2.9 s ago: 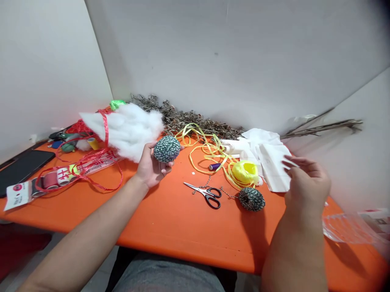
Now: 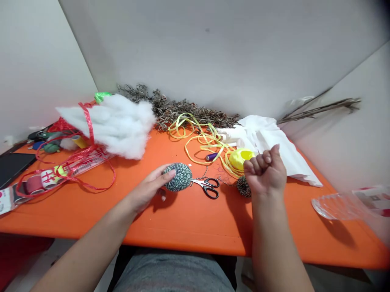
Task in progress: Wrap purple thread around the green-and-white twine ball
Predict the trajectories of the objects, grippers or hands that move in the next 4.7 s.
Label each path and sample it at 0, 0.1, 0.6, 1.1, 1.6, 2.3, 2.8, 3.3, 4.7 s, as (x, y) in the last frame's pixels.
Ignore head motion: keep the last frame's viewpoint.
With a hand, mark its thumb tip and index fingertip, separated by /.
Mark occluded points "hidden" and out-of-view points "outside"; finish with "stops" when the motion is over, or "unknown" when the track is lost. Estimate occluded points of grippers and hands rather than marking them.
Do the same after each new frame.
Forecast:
green-and-white twine ball: (177, 177) (171, 168) (179, 177) (185, 189) (172, 169) (181, 187) (176, 178) (183, 192) (183, 187)
purple thread: hidden hidden hidden hidden (219, 177) (209, 171) (221, 177) (220, 178) (200, 175)
left hand: (176, 170)/(180, 168) (168, 162)/(172, 161) (174, 172)/(181, 166) (187, 183)/(187, 177) (169, 164)/(173, 162) (191, 205)/(186, 174) (187, 193)/(176, 167) (191, 216)/(191, 174) (190, 205)/(188, 174)
right hand: (277, 140)/(269, 163) (288, 143)/(278, 162) (225, 164)/(206, 145) (220, 164)/(231, 180) (263, 144)/(259, 150) (217, 157)/(225, 176) (291, 145)/(272, 164) (195, 173)/(184, 185) (201, 169)/(214, 187)

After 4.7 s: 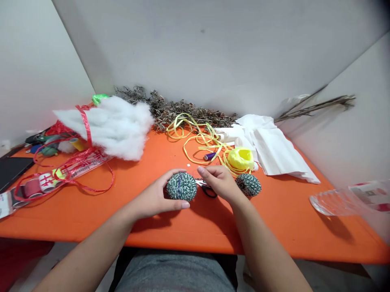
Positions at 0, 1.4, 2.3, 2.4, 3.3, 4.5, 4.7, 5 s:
green-and-white twine ball: (181, 187) (172, 175) (175, 178) (173, 176) (181, 188) (172, 173) (181, 191) (176, 180)
purple thread: (198, 174) (218, 177) (218, 174) (220, 175) (201, 176) (214, 172) (219, 177) (217, 175)
left hand: (188, 205)/(186, 174) (184, 190)/(167, 163) (187, 191)/(176, 167) (186, 188)/(173, 166) (187, 210)/(185, 170) (174, 180)/(175, 163) (180, 210)/(187, 175) (185, 191)/(180, 169)
right hand: (199, 169)/(212, 186) (192, 174)/(182, 159) (273, 141)/(258, 156) (280, 142)/(265, 157) (203, 169)/(185, 171) (228, 160)/(225, 137) (197, 173)/(188, 180) (243, 150)/(243, 174)

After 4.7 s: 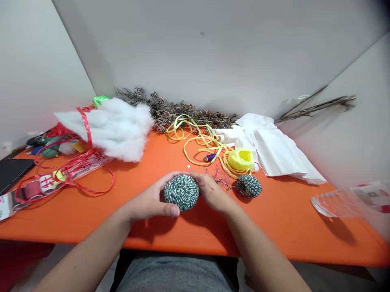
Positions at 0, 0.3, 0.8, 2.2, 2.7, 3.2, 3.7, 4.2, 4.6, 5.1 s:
green-and-white twine ball: (182, 192) (177, 181) (176, 179) (161, 161) (138, 154) (158, 162) (230, 220) (205, 193) (188, 192) (189, 194)
purple thread: (219, 178) (217, 177) (220, 178) (218, 173) (212, 173) (213, 172) (214, 172) (216, 171) (204, 205) (206, 205)
left hand: (180, 212)/(187, 176) (186, 193)/(180, 170) (186, 190)/(179, 168) (169, 170)/(157, 154) (150, 157)/(135, 146) (165, 176)/(155, 151) (227, 249)/(244, 199) (210, 224)/(205, 163) (194, 218)/(184, 161) (192, 205)/(193, 172)
right hand: (198, 174)/(188, 182) (243, 151)/(243, 175) (288, 148)/(276, 167) (329, 175)/(327, 172) (253, 188)/(248, 168) unknown

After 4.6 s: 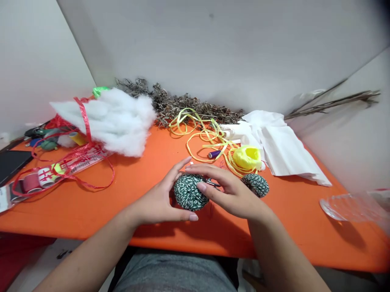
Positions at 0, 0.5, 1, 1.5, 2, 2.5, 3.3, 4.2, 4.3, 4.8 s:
green-and-white twine ball: (191, 191) (192, 193) (195, 196) (194, 196) (193, 192) (197, 201) (195, 186) (175, 165) (177, 166) (180, 170)
purple thread: (210, 207) (211, 206) (216, 204) (212, 199) (217, 194) (216, 179) hidden (191, 184) (190, 185) (196, 193)
left hand: (198, 219)/(188, 158) (196, 205)/(197, 170) (195, 214)/(197, 174) (198, 216)/(197, 181) (196, 210)/(194, 178) (197, 223)/(200, 183) (195, 205)/(191, 169) (181, 168)/(174, 162) (183, 170)/(175, 163) (187, 176)/(177, 163)
right hand: (199, 187)/(186, 172) (199, 187)/(192, 181) (215, 173)/(194, 165) (209, 189)/(211, 189) (220, 186)/(222, 191) (214, 171)/(214, 176) (201, 171)/(197, 173) (192, 187)/(188, 189) (193, 187)/(189, 189) (196, 180)/(194, 185)

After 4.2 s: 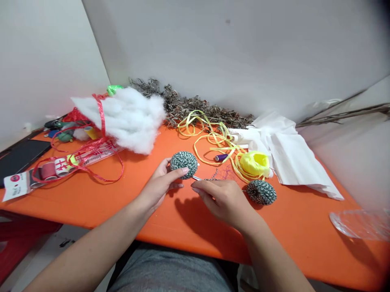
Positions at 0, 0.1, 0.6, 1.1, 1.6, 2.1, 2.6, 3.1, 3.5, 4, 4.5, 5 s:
green-and-white twine ball: (183, 165) (185, 166) (188, 170) (189, 172) (191, 172) (193, 176) (197, 179) (203, 187) (206, 195) (200, 196) (197, 195) (190, 186)
purple thread: (197, 185) (196, 186) (204, 193) (204, 191) (205, 189) (205, 187) hidden hidden hidden hidden hidden hidden
left hand: (189, 168)/(182, 162) (191, 170)/(182, 163) (195, 176)/(185, 163) (198, 180)/(187, 165) (199, 182)/(187, 165) (202, 188)/(189, 167) (203, 195)/(192, 169) (204, 207)/(199, 172) (204, 211)/(205, 179) (203, 214)/(202, 177) (196, 223)/(196, 176) (189, 199)/(192, 162)
right hand: (199, 188)/(194, 189) (200, 188)/(196, 189) (205, 180)/(202, 186) (208, 171)/(202, 179) (210, 167)/(204, 176) (204, 162)/(202, 170) (204, 161)/(202, 168) (204, 168)/(206, 174) (208, 173)/(212, 180) (205, 187)/(208, 191) (211, 187)/(214, 194) (205, 184)/(207, 190)

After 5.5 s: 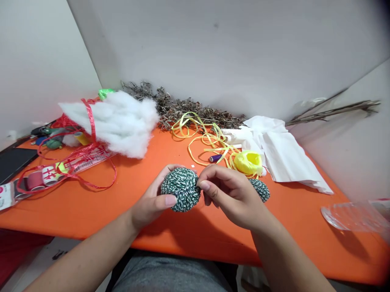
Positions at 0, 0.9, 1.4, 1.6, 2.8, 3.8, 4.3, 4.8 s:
green-and-white twine ball: (180, 189) (179, 182) (182, 178) (182, 178) (180, 177) (181, 179) (178, 171) (184, 179)
purple thread: (200, 190) (202, 198) (205, 198) (206, 198) (205, 195) (207, 199) (204, 195) (207, 194)
left hand: (176, 198)/(184, 172) (179, 186)/(183, 166) (181, 175)/(185, 168) (181, 176)/(185, 167) (175, 176)/(181, 164) (172, 174)/(183, 163) (185, 181)/(180, 162) (187, 197)/(182, 161)
right hand: (200, 182)/(201, 189) (195, 183)/(196, 189) (196, 179)/(197, 184) (197, 179)/(198, 183) (201, 175)/(201, 181) (198, 178)/(193, 166) (197, 174)/(196, 169) (200, 174)/(200, 177)

